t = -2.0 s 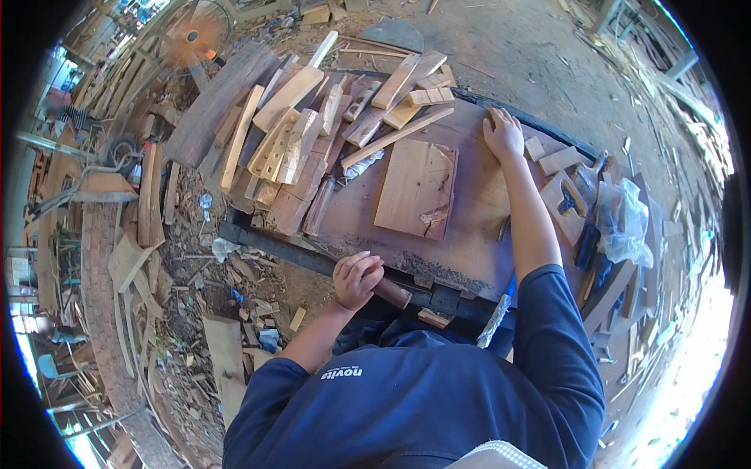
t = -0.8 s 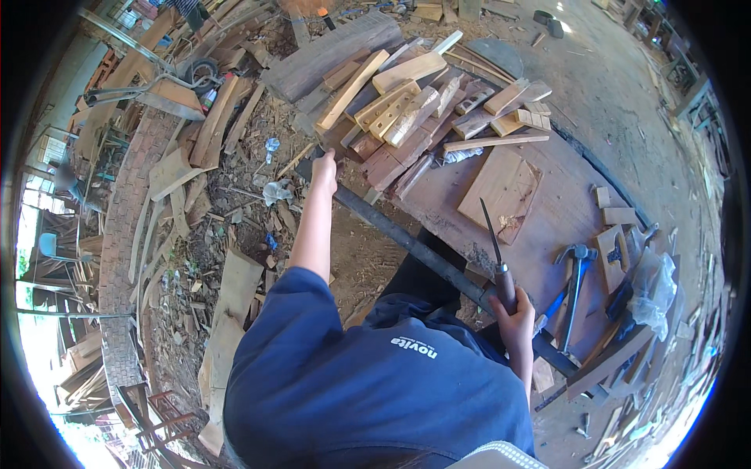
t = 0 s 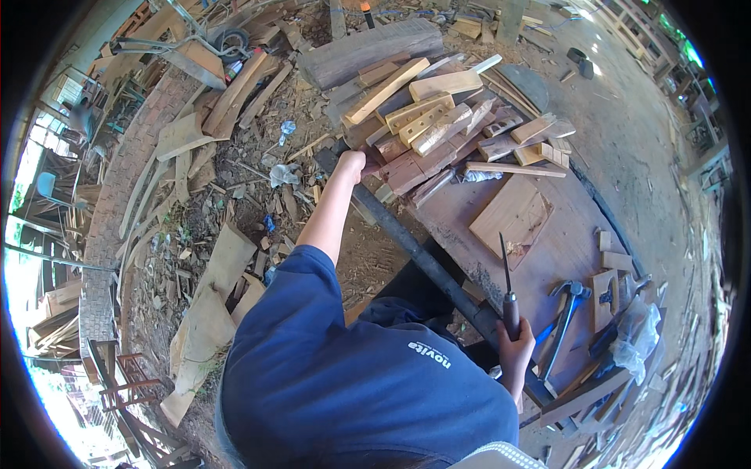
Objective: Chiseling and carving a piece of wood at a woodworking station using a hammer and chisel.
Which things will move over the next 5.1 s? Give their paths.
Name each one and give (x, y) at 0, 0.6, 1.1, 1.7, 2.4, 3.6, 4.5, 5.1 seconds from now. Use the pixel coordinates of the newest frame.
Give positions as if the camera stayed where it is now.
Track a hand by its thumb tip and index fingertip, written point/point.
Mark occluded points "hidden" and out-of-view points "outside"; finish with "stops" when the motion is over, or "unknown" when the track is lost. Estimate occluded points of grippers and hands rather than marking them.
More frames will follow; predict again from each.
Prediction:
chisel with brown wooden handle: (510, 297) (525, 299) (531, 298) (533, 296) (535, 295) (539, 336) (535, 311) (543, 311)
large grey timber block: (370, 49) (370, 49) (370, 49) (370, 49) (370, 49) (377, 56) (374, 59) (368, 67)
left hand: (363, 146)/(370, 152) (361, 149)/(370, 158) (361, 154)/(363, 160) (355, 152)/(360, 160) (370, 163)/(372, 171) (353, 36)/(335, 44) (344, 53)/(333, 60) (339, 63)/(340, 72)
right hand: (499, 324)/(513, 319) (513, 323)/(524, 321) (518, 321)/(528, 321) (520, 319)/(528, 324) (522, 318)/(526, 324) (525, 349)/(531, 347) (526, 331)/(526, 331) (532, 333)/(533, 334)

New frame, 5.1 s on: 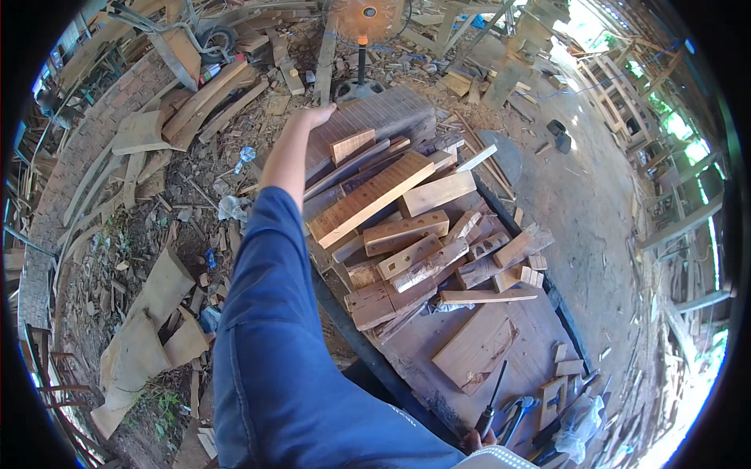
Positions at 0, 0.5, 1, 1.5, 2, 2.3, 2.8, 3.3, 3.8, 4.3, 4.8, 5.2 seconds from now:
chisel with brown wooden handle: (488, 410) (482, 410) (485, 405) (476, 411) (480, 409) (481, 408) (475, 401) (468, 408) (462, 410) (459, 429) (470, 445) (478, 451)
square wooden board being carved: (475, 347) (475, 347) (475, 347) (475, 347) (475, 347) (480, 350) (470, 342) (507, 346) (509, 354) (482, 349) (478, 344) (486, 360)
large grey timber block: (361, 124) (380, 122) stops
left hand: (330, 110)/(328, 119) (321, 97)/(316, 96) (435, 379)/(444, 370) (463, 390)/(471, 378) (477, 370)/(474, 355) (469, 357)/(469, 345) (464, 326)/(458, 312) (488, 357)/(497, 342) (478, 372)/(488, 353) (467, 347)/(475, 334) (467, 327)/(468, 317) (465, 426)/(494, 412)
right hand: (474, 429)/(475, 429) (468, 426)/(468, 429) (469, 425)/(472, 427) (460, 431)/(470, 432) (462, 429)/(470, 431) (462, 429)/(470, 431) (458, 424)/(466, 426) (449, 428)/(459, 431) (443, 429)/(455, 433) (436, 453)/(453, 448) outside/(466, 467) outside

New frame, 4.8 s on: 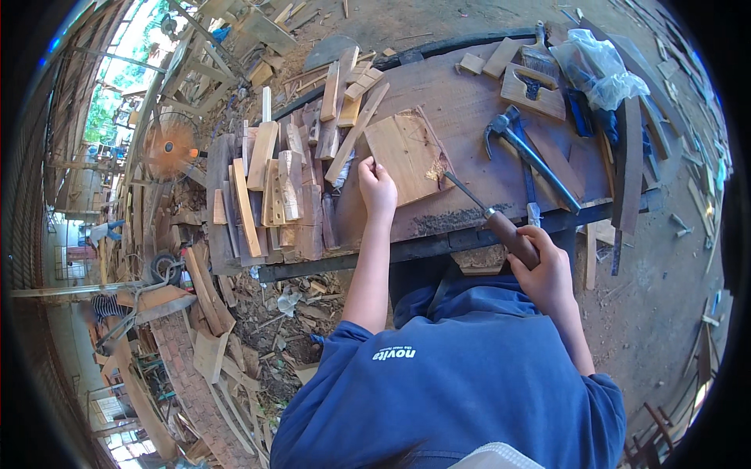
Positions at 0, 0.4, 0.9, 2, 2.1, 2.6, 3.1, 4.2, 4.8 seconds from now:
chisel with brown wooden handle: (489, 213) (494, 210) (494, 205) (497, 188) (505, 184) (498, 171) (505, 180) (500, 177) (505, 182)
claw hammer with dark handle: (530, 158) (530, 158) (530, 158) (651, 203) (631, 263) (587, 251) (590, 255) (642, 308) (596, 282)
left hand: (380, 164)/(374, 159) (467, 208)/(458, 170) (528, 230)/(525, 217) (523, 213)/(510, 189) (523, 209)/(513, 186) (517, 195)/(510, 175) (521, 197)/(512, 181) stops
right hand: (516, 259)/(523, 232) (526, 250)/(532, 227) (545, 230)/(547, 215) (669, 200)/(640, 205) (634, 269)/(620, 246) (600, 264)/(594, 257) (591, 258)/(583, 250) (659, 320)/(634, 301) (615, 288)/(598, 277)

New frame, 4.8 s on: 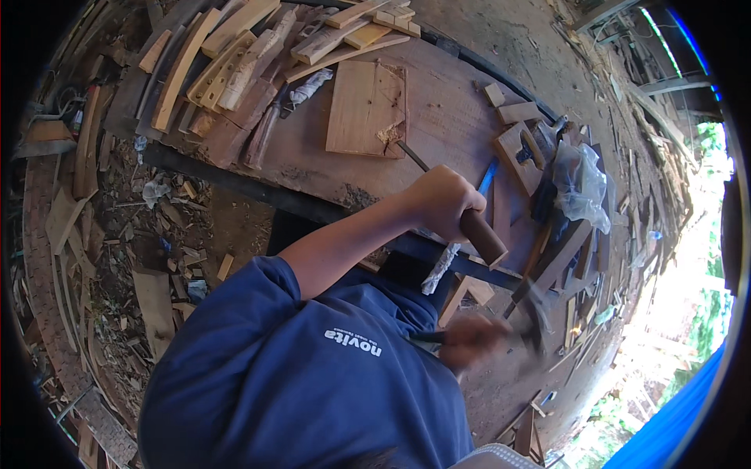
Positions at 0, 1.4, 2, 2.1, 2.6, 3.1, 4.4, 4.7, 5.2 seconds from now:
chisel with brown wooden handle: (460, 209) (464, 242) (473, 238) (470, 235) (466, 236) (467, 232) (478, 273) (484, 283) (479, 268)
square wooden board being carved: (367, 109) (367, 109) (367, 109) (367, 109) (367, 109) (367, 109) (414, 159) (418, 164) (423, 172)
claw hammer with dark handle: (493, 337) (505, 326) (522, 309) (522, 309) (509, 318) (504, 317) (505, 347) (504, 358) (509, 346)
long thin wooden slat: (347, 55) (347, 55) (328, 35) (325, 36) (290, 77) (313, 56) stops
notched pale wooden block: (397, 22) (397, 22) (390, 39) (382, 42) (356, 66) stops
reddish-brown broken wood piece: (230, 137) (230, 137) (230, 137) (230, 137) (230, 137) (223, 148) (281, 53) stops
left hand: (461, 229)/(462, 214) (445, 81)/(454, 42) (382, 50)/(380, 28) (374, 53)/(371, 31) (351, 77)/(344, 48) (225, 181)/(204, 141) (436, 217)/(448, 184) (437, 209)/(440, 197) (462, 279)/(491, 231)
right hand: (509, 350)/(497, 334) (494, 316)/(498, 298) (518, 300)/(519, 289) (516, 300)/(518, 290) (502, 303)/(504, 295) (504, 300)/(507, 294) (510, 332)/(507, 330) (514, 343)/(509, 338) (521, 330)/(517, 326)

